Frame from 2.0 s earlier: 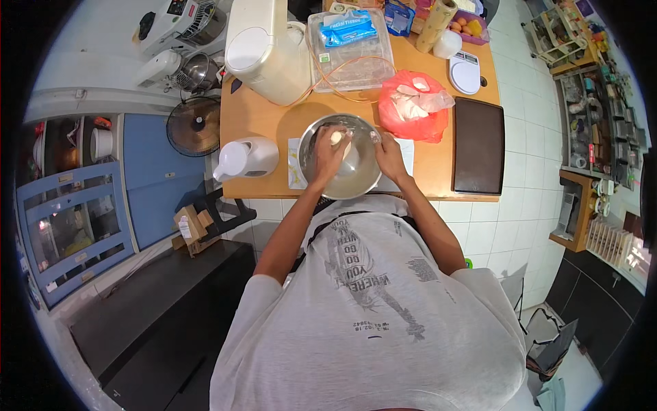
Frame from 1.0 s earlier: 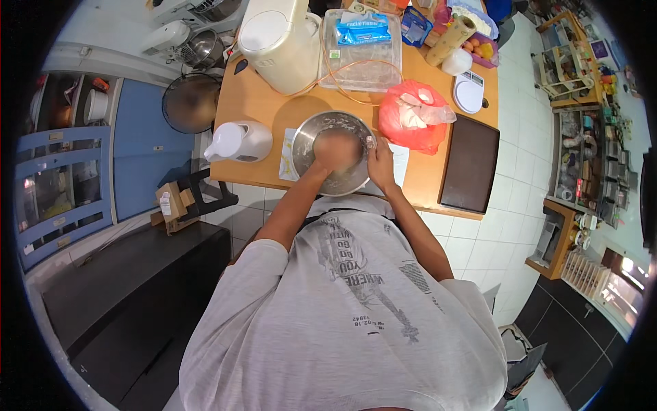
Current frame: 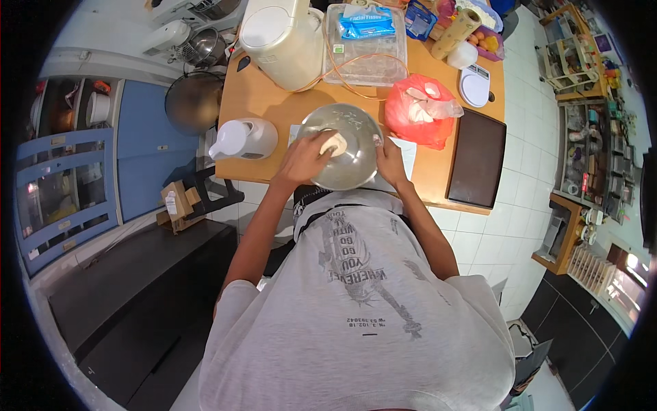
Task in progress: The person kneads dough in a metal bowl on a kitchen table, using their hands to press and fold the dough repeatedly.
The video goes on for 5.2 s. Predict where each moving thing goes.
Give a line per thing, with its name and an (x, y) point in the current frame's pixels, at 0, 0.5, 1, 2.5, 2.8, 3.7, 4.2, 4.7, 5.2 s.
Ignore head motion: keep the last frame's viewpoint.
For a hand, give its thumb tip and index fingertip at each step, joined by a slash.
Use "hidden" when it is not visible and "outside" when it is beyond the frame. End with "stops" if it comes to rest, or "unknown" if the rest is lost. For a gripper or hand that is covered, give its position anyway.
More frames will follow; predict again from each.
pale dough ball: (334, 145) (336, 145) (349, 130) (349, 162) (345, 159) (352, 139) (357, 150) (356, 144) (344, 155)
left hand: (334, 151)/(336, 130) (348, 149)/(349, 138) (362, 128)/(360, 118) (362, 146)/(354, 143) (350, 159)/(343, 149) (360, 142)/(355, 134) (366, 159)/(362, 140) (365, 134)/(358, 134) (340, 158)/(337, 148)

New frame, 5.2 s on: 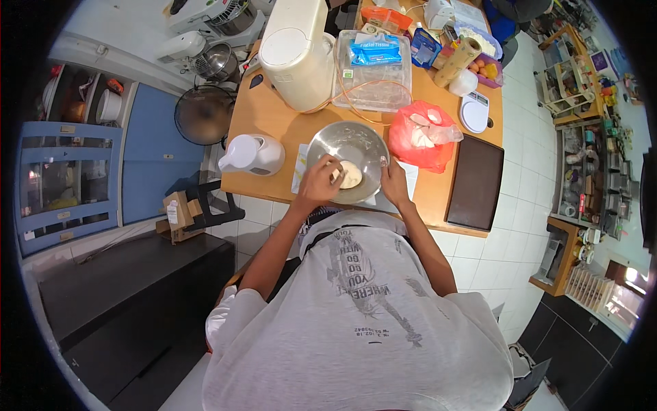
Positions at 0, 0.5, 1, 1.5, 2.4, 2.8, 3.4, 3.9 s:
pale dough ball: (349, 175) (357, 169) (354, 163) (362, 170) (344, 168) (354, 167) (356, 164) (358, 170)
left hand: (346, 177)/(343, 168) (367, 170)/(361, 161) (358, 177)/(362, 156) (370, 173)/(367, 161) (352, 169)/(346, 158) (365, 166)/(357, 161) (353, 154)/(350, 149) (372, 167)/(363, 158)

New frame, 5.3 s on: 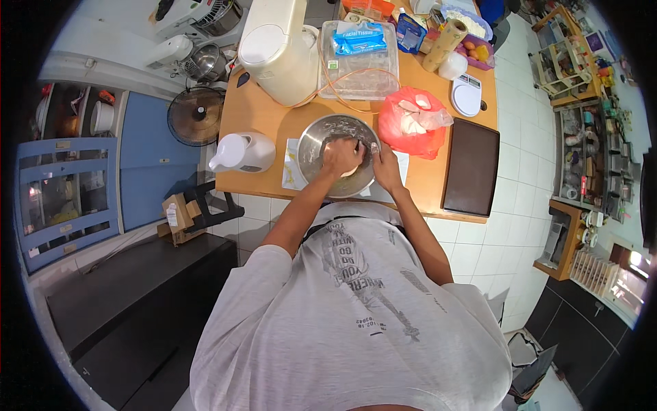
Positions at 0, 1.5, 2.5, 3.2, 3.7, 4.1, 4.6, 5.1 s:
metal mixing bowl: (339, 156) (345, 161) (341, 169) (346, 165) stops
left hand: (361, 146)/(354, 147) (355, 162)/(352, 157) (339, 160)/(342, 155) (365, 148)/(359, 146) (357, 174)/(353, 166) (371, 159)/(362, 159) (349, 167)/(353, 154) (370, 172)/(364, 162)

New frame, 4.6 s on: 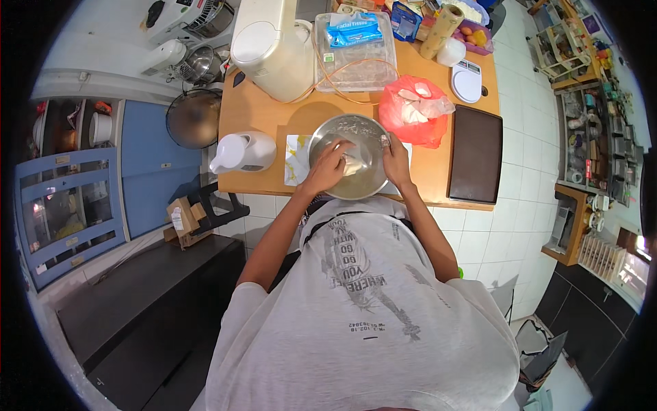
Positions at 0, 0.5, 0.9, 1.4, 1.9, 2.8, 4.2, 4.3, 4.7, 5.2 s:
metal mixing bowl: (349, 156) (350, 156) (351, 153) (349, 155) (350, 155) (347, 159) (345, 165) stops
pale dough ball: (347, 164) (354, 165) (358, 157) (346, 177) (357, 161) (369, 163) (340, 154) (341, 160) (343, 166) (343, 170)
left hand: (352, 160)/(355, 146) (374, 163)/(367, 154) (366, 139)/(358, 143) (352, 186)/(353, 168) (372, 161)/(360, 157) (363, 176)/(368, 148) (349, 155)/(345, 152) (346, 163)/(349, 152) (337, 173)/(349, 163) (340, 184)/(353, 166)
right hand: (385, 138)/(385, 135) (384, 137)/(384, 134) (385, 135)/(384, 132) (384, 141)/(384, 136) (386, 143)/(388, 137) (385, 153)/(387, 147) (381, 158)/(382, 155) stops

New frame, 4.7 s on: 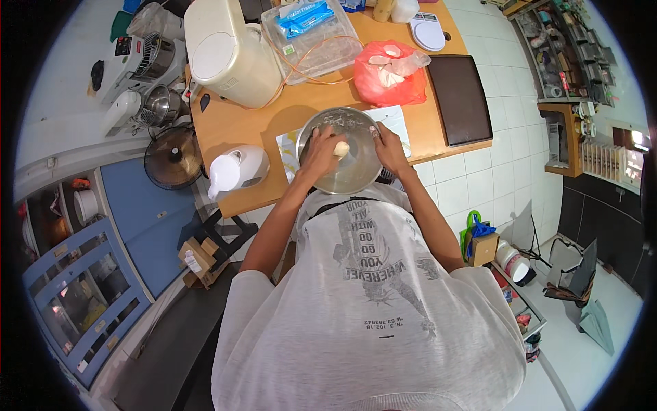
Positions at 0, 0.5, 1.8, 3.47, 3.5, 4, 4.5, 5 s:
left hand: (336, 158)/(344, 144) (342, 167)/(348, 146) (340, 173)/(349, 140) (339, 159)/(343, 138) (340, 159)/(343, 138) (343, 153)/(344, 133) (343, 149)/(345, 138) (344, 161)/(344, 141)

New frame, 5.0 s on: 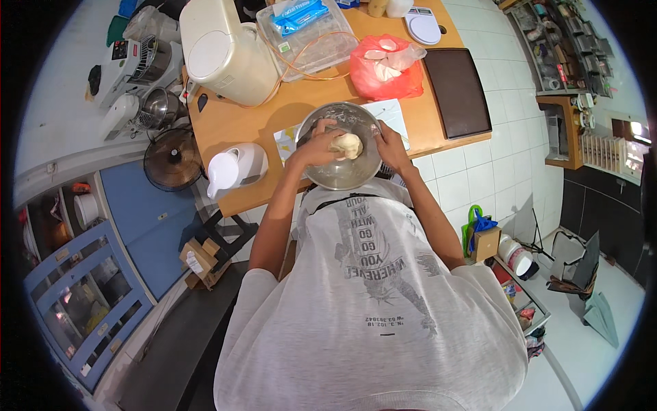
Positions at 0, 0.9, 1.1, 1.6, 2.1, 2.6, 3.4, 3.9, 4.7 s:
left hand: (343, 156)/(343, 136) (348, 161)/(352, 139) (347, 152)/(355, 141) (350, 158)/(351, 142) (354, 156)/(352, 135) (350, 155)/(351, 146) (352, 153)/(357, 142) (347, 164)/(352, 150) (348, 144)/(351, 139)

